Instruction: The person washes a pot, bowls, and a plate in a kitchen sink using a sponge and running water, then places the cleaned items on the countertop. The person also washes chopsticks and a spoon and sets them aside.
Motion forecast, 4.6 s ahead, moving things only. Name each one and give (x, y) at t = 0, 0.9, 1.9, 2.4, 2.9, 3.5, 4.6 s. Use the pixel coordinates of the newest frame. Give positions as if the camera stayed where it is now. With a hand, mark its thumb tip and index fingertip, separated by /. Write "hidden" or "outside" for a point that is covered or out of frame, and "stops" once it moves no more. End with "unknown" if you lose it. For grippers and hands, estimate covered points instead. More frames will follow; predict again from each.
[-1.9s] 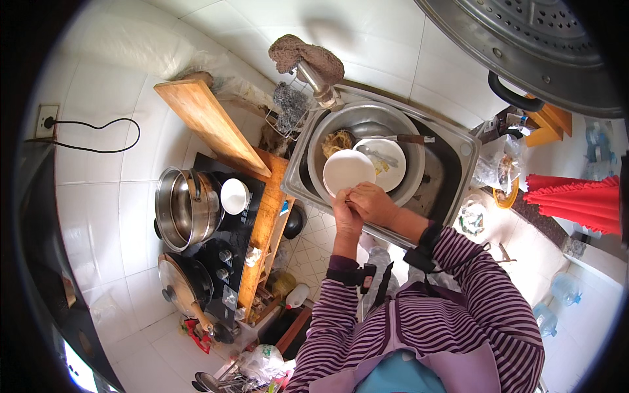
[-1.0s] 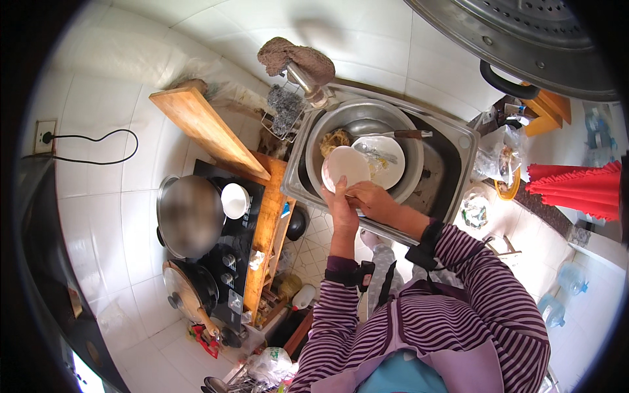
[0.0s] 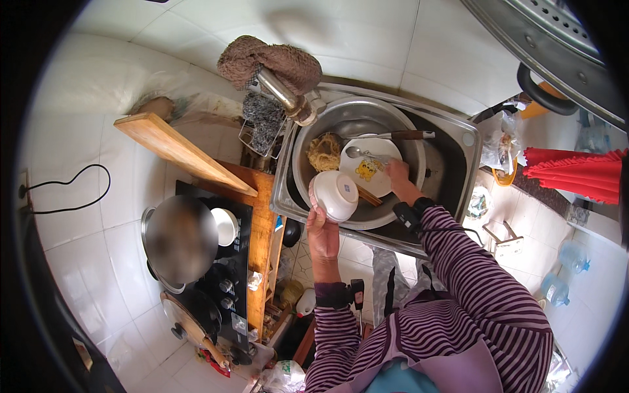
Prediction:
small white bowl with blue base mark: (334, 196) (358, 190) (363, 192) (361, 207) (358, 197) (328, 187) (373, 184)
left hand: (319, 209)/(321, 193) (350, 189)/(354, 182) (331, 205)/(339, 193) (360, 212)/(361, 205) (336, 218)/(340, 200) (306, 206)/(314, 186) (354, 190)/(367, 177)
right hand: (387, 162)/(384, 166) (336, 175)/(333, 165) (359, 168)/(363, 161) (335, 196)/(356, 198) (350, 163)/(343, 176) (382, 162)/(378, 168) (366, 176)/(365, 147)

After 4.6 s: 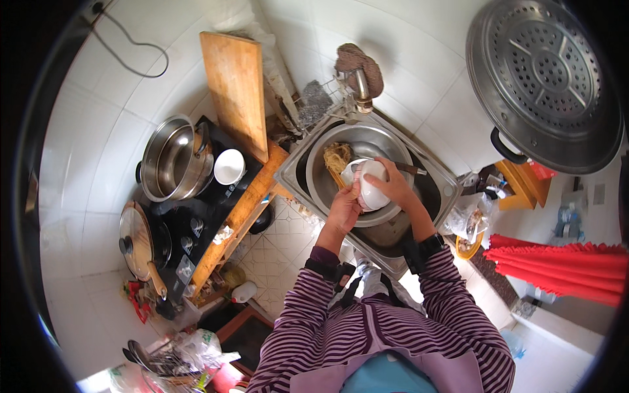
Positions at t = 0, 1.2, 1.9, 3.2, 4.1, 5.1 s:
small white bowl with blue base mark: (371, 186) (389, 166) (341, 180) (249, 379) outside outside
left hand: (357, 182)/(368, 180) (375, 211)/(348, 178) (279, 250)/(287, 233) (257, 387)/(256, 387) (211, 354)/(203, 360) (310, 226)/(308, 221)
right hand: (369, 177)/(375, 159) (406, 155)/(390, 154) (336, 191)/(339, 183) (232, 358)/(224, 357) (358, 200)/(359, 197) (373, 196)/(374, 194)

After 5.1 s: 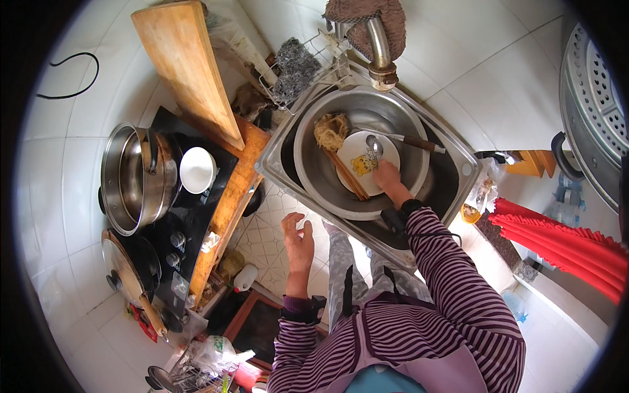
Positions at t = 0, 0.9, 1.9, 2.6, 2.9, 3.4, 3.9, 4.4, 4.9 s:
white plate with cartoon tiger: (368, 163) (368, 163) (368, 163) (366, 164) (361, 165) (362, 169) (365, 165) (382, 160) (396, 164)
metal spoon: (375, 150) (367, 150) (354, 153) (351, 155) (351, 155) (351, 155) (355, 147) (361, 144) (335, 150)
bunch of wooden chopsticks: (345, 173) (345, 173) (344, 161) (347, 169) (347, 169) (347, 169) (345, 162) (338, 158) (334, 171)
left hand: (308, 223)/(304, 217) (320, 218)/(317, 213) (326, 217)/(323, 211) (328, 212)/(325, 206) (331, 212)/(328, 206) (347, 192)/(350, 177) (354, 174)/(362, 166) (340, 173)/(349, 165) (339, 179)/(341, 172)
right hand: (376, 171)/(377, 168) (367, 160)/(370, 156) (353, 178)/(353, 173) (378, 161)/(386, 153) (388, 160)/(392, 158) (387, 168)/(386, 164) (390, 169)/(389, 165) (408, 172)/(404, 166) (421, 180)/(417, 174)

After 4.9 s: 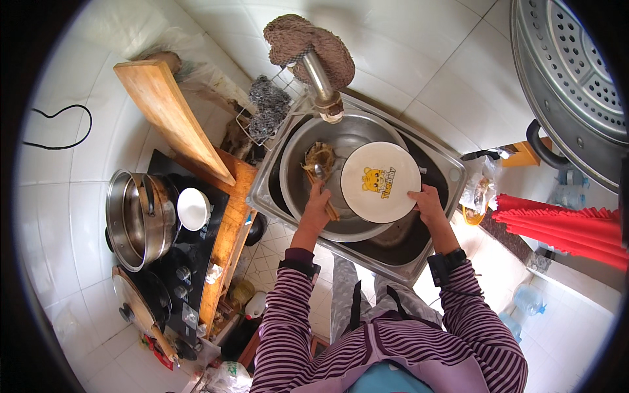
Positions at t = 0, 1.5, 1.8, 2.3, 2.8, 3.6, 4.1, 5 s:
white plate with cartoon tiger: (380, 182) (336, 185) (332, 190) (340, 197) (333, 199) (328, 196) stops
metal spoon: (319, 176) hidden hidden hidden hidden (349, 172) stops
bunch of wooden chopsticks: (322, 196) hidden hidden hidden hidden hidden hidden (358, 198)
left hand: (329, 203)/(330, 196) (329, 226)/(331, 200) (322, 231)/(327, 206) (333, 236)/(339, 217) (326, 233)/(331, 213) (315, 207)/(319, 200) (286, 210)/(304, 195) (319, 204)/(319, 191)
right hand: (409, 193)/(405, 187) (349, 236)/(350, 230) (360, 230)/(357, 221) (361, 241)/(356, 231) (345, 243)/(343, 233) (340, 225)/(339, 215) (372, 188)/(359, 188) (327, 196)/(317, 190)

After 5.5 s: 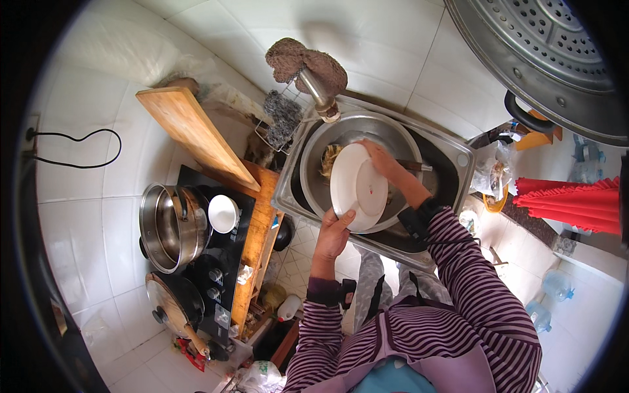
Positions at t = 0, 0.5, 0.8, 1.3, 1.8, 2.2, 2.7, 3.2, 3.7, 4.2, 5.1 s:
white plate with cartoon tiger: (359, 187) (354, 187) (362, 199) (339, 189) (322, 191) (344, 182) (344, 178) (361, 170) (390, 164) (386, 166) (394, 164)
left hand: (351, 211)/(354, 197) (337, 209)/(338, 199) (353, 207)/(353, 197) (323, 212)/(322, 199) (296, 212)/(300, 207) (315, 195)/(327, 182) (319, 191)/(330, 178) (377, 191)/(373, 177) (404, 209)/(389, 187) (373, 187)/(357, 176) (363, 192)/(355, 188)
right hand: (363, 149)/(353, 146) (370, 144)/(370, 157) (331, 184)/(350, 189) (365, 163)/(362, 161) (381, 169)/(377, 172) (334, 199)/(329, 183) (365, 203)/(366, 179) (369, 180)/(369, 165) (412, 155)/(402, 137) (414, 157)/(406, 135) (427, 151)/(421, 129)

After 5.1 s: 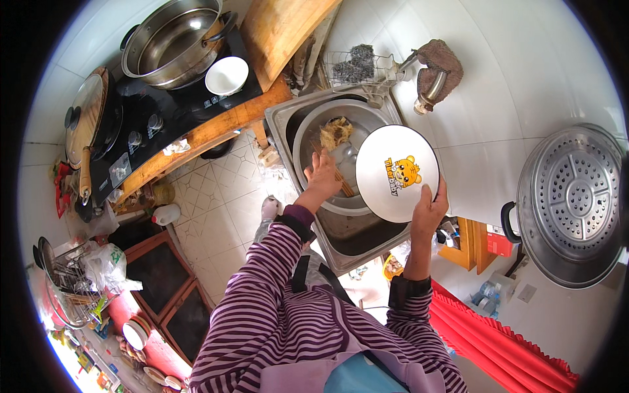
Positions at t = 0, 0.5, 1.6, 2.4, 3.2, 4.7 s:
white plate with cartoon tiger: (397, 174) (398, 171) (403, 167) (394, 167) (400, 168) (401, 143)
left hand: (336, 172)/(333, 163) (336, 189)/(334, 176) (256, 229)/(247, 196) (209, 253)/(192, 225) (247, 244)/(237, 210) (266, 235)/(256, 203)
right hand: (428, 187)/(435, 173) (428, 186)/(434, 169) (431, 179)/(429, 156) (429, 194)/(430, 176) (437, 190)/(441, 177) (436, 156)/(439, 138)

